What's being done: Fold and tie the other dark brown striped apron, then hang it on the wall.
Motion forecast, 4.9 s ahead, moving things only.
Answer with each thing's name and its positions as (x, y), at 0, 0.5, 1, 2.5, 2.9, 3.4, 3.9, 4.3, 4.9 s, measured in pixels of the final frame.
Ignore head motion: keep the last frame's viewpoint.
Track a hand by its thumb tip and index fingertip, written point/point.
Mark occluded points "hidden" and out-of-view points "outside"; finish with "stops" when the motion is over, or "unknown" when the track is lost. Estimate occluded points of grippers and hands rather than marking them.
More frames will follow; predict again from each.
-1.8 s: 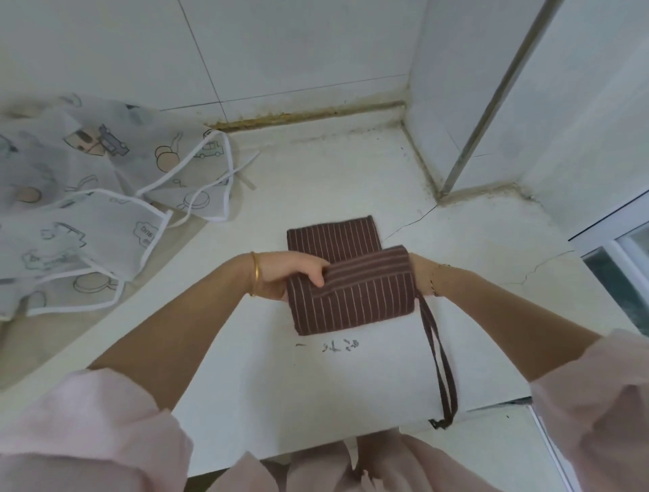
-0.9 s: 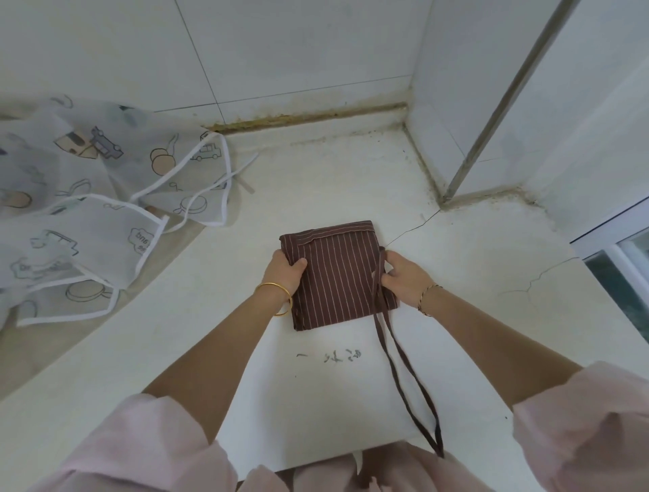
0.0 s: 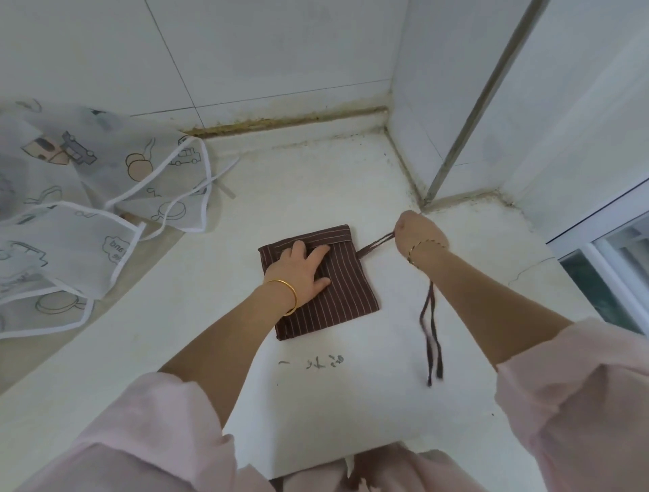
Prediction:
dark brown striped apron: (324, 282) (323, 287) (322, 288) (329, 295) (346, 299) (338, 296) (341, 270) (358, 243) (351, 262)
left hand: (328, 276)/(326, 241) (296, 263)/(292, 234) (298, 266)/(298, 241) (294, 282)/(276, 275) (337, 285)/(328, 264) (340, 282)/(339, 270) (333, 253)/(321, 248) (340, 228)/(341, 233) (349, 236)/(333, 239)
right hand: (407, 233)/(401, 234) (330, 255)/(325, 227) (332, 254)/(322, 241) (361, 272)/(368, 264) (363, 266)/(370, 260) (395, 274)/(388, 268) (366, 253)/(375, 262) (340, 287)/(339, 270) (392, 209)/(387, 228)

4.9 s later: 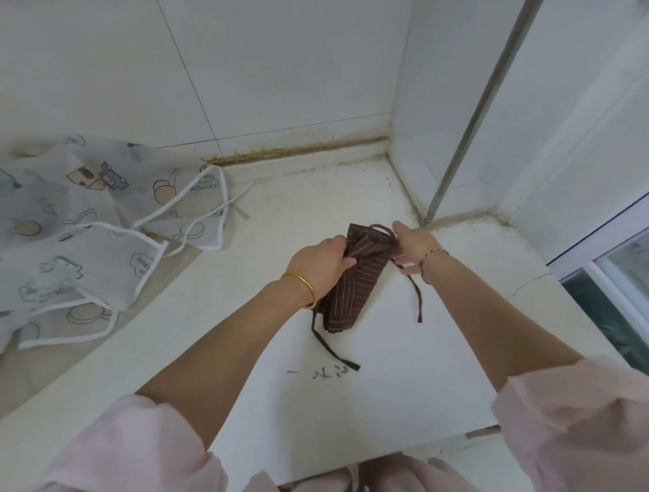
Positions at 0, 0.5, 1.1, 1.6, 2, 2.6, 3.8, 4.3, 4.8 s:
dark brown striped apron: (355, 276) (369, 311) (354, 322) (359, 304) (378, 274) (378, 302) (377, 324) (384, 321) (384, 310)
left hand: (352, 251)/(338, 255) (382, 293)/(367, 281) (357, 285)/(345, 285) (357, 278)/(354, 269) (367, 261)/(364, 250) (353, 311)/(359, 307) (395, 297)/(400, 296) (394, 273)/(393, 282) (386, 283)/(387, 253)
right hand: (392, 227)/(388, 245) (361, 259)/(372, 266) (350, 259)/(347, 265) (373, 283)/(361, 288) (399, 282)/(392, 287) (386, 247)/(370, 251) (383, 266)/(392, 281) (394, 296)/(401, 276) (399, 288)/(392, 285)

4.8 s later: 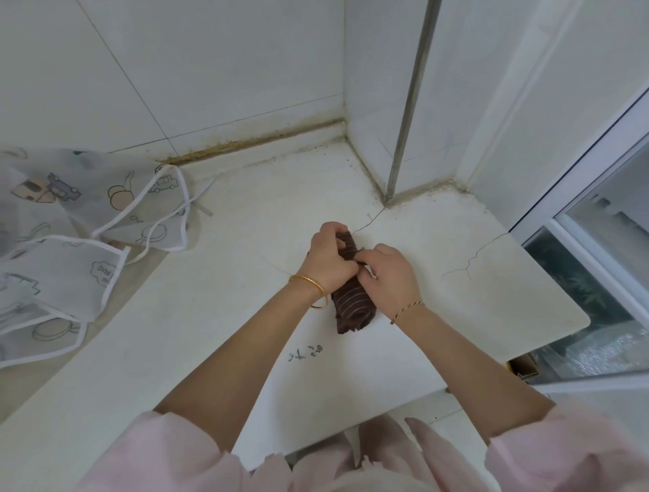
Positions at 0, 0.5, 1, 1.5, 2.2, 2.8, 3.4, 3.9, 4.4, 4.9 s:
dark brown striped apron: (349, 286) (348, 277) (350, 270) (352, 263) (353, 276) (350, 276) (349, 272) (355, 268) (349, 262) (403, 243)
left hand: (347, 260)/(346, 231) (355, 264)/(350, 257) (339, 244)/(337, 251) (337, 223)/(341, 239) (361, 246)/(363, 260) (360, 245)/(351, 250) (343, 252)/(345, 238) (349, 243)/(353, 243) (328, 248)/(335, 253) (395, 163)/(399, 194)
right hand: (361, 263)/(354, 261) (359, 259)/(356, 258) (357, 260)/(362, 256) (386, 257)/(380, 260) (382, 250)/(374, 233) (360, 262)/(366, 254) (360, 253)/(356, 257) (359, 254)/(361, 256) (383, 271)/(387, 239) (409, 243)/(423, 233)

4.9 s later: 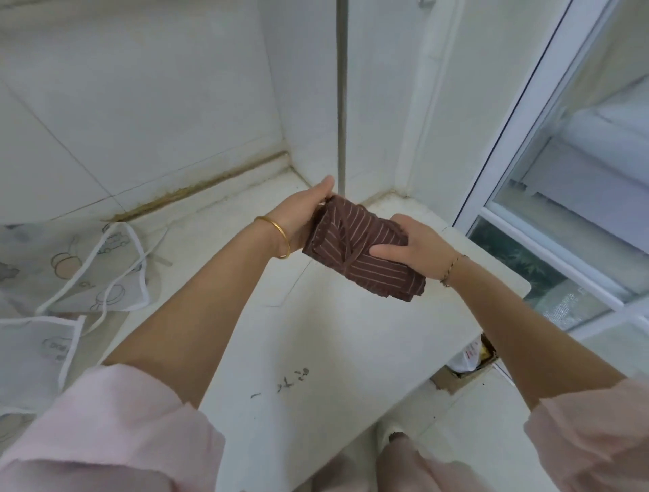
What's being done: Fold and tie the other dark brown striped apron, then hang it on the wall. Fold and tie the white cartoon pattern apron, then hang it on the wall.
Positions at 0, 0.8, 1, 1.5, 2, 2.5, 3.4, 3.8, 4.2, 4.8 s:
dark brown striped apron: (362, 249) outside outside outside outside outside outside outside hidden hidden
white cartoon pattern apron: (51, 309) (51, 309) (51, 309) (51, 309) (51, 309) (51, 309) (51, 309) (51, 309) (51, 309) outside
left hand: (340, 180)/(349, 207) outside outside outside outside outside outside outside (210, 138)/(217, 113) outside
right hand: (368, 248)/(378, 238) outside/(573, 40) outside outside outside outside outside outside (259, 128)/(235, 111) (96, 337)/(94, 322)

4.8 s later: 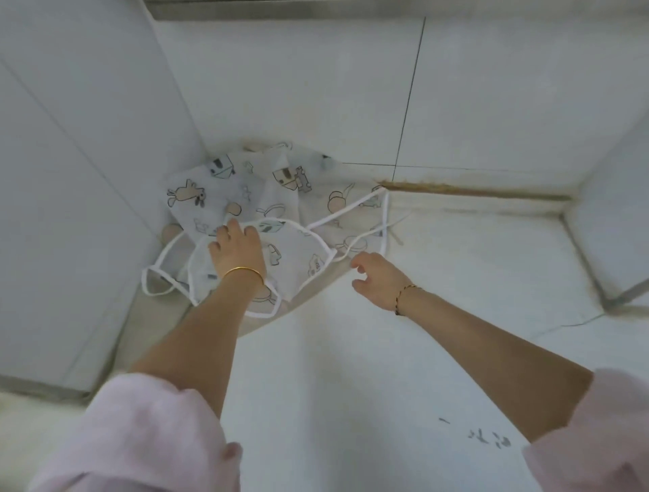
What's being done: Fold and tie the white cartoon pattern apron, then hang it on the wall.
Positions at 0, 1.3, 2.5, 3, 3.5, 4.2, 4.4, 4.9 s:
white cartoon pattern apron: (269, 228) (563, 464) hidden hidden hidden outside outside hidden
left hand: (251, 255)/(243, 231) (552, 393)/(575, 416) unknown
right hand: (354, 279)/(351, 264) outside unknown

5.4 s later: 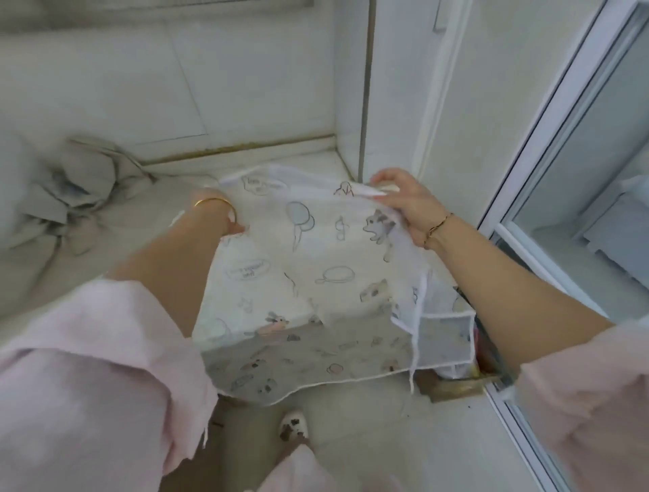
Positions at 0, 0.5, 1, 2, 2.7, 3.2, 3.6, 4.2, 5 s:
white cartoon pattern apron: (314, 279) (268, 201) (282, 240) (268, 237) (252, 239) (243, 246) (240, 250) (235, 239) (236, 221)
left hand: (242, 202)/(219, 200) (304, 118)/(295, 73) (282, 225)/(256, 208) (215, 214)/(214, 211) (256, 251)/(242, 232) (272, 282)/(264, 284) (287, 292)/(275, 299) unknown
right hand: (371, 201)/(371, 184) (377, 189)/(389, 181) (332, 190)/(325, 185) (291, 237)/(310, 216) (277, 232)/(289, 213) (281, 310)/(289, 277) (293, 250)/(299, 254) (340, 241)/(336, 243) (284, 166)/(282, 148)

